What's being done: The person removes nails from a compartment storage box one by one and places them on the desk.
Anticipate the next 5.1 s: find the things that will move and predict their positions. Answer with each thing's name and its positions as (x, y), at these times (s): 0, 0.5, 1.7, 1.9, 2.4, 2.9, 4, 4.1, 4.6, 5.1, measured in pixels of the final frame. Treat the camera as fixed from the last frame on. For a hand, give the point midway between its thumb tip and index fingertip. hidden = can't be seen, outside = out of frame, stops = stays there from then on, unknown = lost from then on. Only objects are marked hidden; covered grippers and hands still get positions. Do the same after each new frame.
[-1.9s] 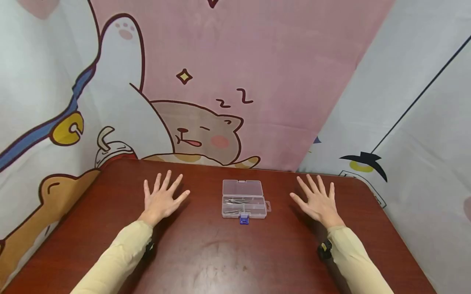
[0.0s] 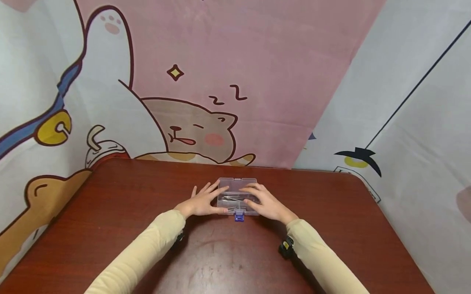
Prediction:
silver metal nail: hidden hidden hidden hidden (238, 200) (239, 197) (247, 188) (249, 188) (263, 186) (274, 185)
right hand: (247, 197) (241, 197) (237, 200) (238, 201) (240, 202) (240, 196) (250, 188) (252, 188) (267, 186) (277, 184)

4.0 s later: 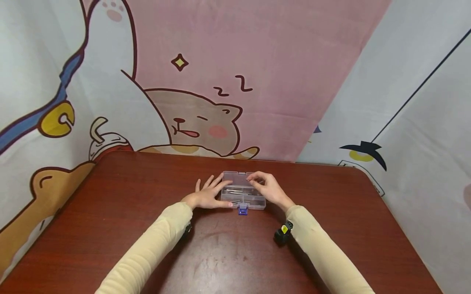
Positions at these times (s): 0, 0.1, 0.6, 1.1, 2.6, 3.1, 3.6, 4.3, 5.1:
silver metal nail: (251, 181) (253, 181) (268, 179) (279, 178) (301, 179) (298, 183) (297, 185) stops
right hand: (254, 181) (256, 181) (271, 179) (282, 177) (305, 178) (302, 182) (301, 184) (302, 181) (281, 177)

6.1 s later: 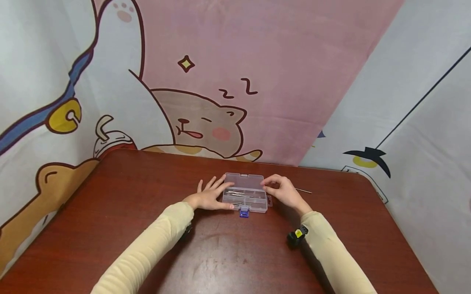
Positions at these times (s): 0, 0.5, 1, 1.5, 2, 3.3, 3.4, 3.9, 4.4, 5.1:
silver metal nail: hidden hidden hidden hidden hidden (243, 199) (243, 199) (244, 197) (246, 193) (258, 189)
right hand: (268, 187) (254, 192) (248, 195) (248, 194) (246, 197) (245, 199) (245, 199) (246, 198) (250, 192) (264, 189)

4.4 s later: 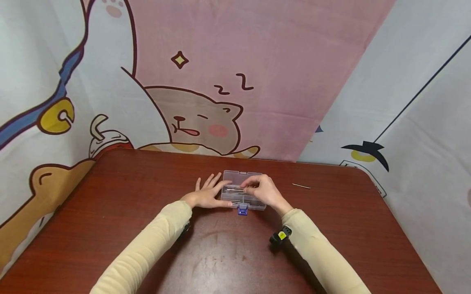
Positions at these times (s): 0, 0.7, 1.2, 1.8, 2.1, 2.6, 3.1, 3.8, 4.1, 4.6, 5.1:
silver metal nail: (244, 189) (256, 186) (270, 183) (282, 180) (287, 179) (295, 180) (301, 182) (307, 185) stops
right hand: (248, 189) (262, 186) (276, 184) (288, 180) (293, 179) (302, 181) (307, 182) (313, 184) (313, 184) (312, 183) (299, 180)

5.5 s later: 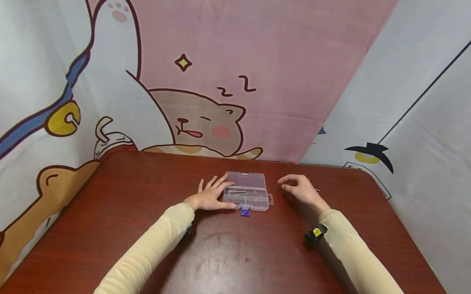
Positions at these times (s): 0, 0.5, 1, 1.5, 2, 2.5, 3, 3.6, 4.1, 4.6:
right hand: (286, 185) (273, 187) (264, 186) (254, 190) (247, 195) (242, 198) (240, 199) (241, 197) (241, 195) (239, 193)

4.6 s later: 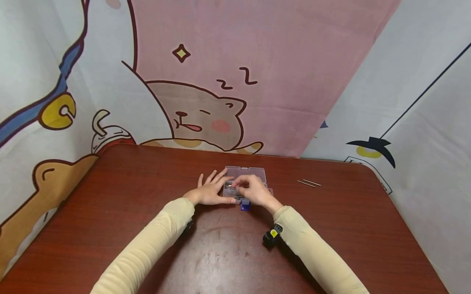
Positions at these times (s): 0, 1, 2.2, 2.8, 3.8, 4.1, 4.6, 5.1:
silver metal nail: (238, 188) (250, 184) (275, 183) (288, 182) (300, 182) (299, 183) (298, 183) hidden
right hand: (239, 188) (253, 184) (279, 183) (291, 181) (305, 181) (304, 180) (300, 177) (287, 174)

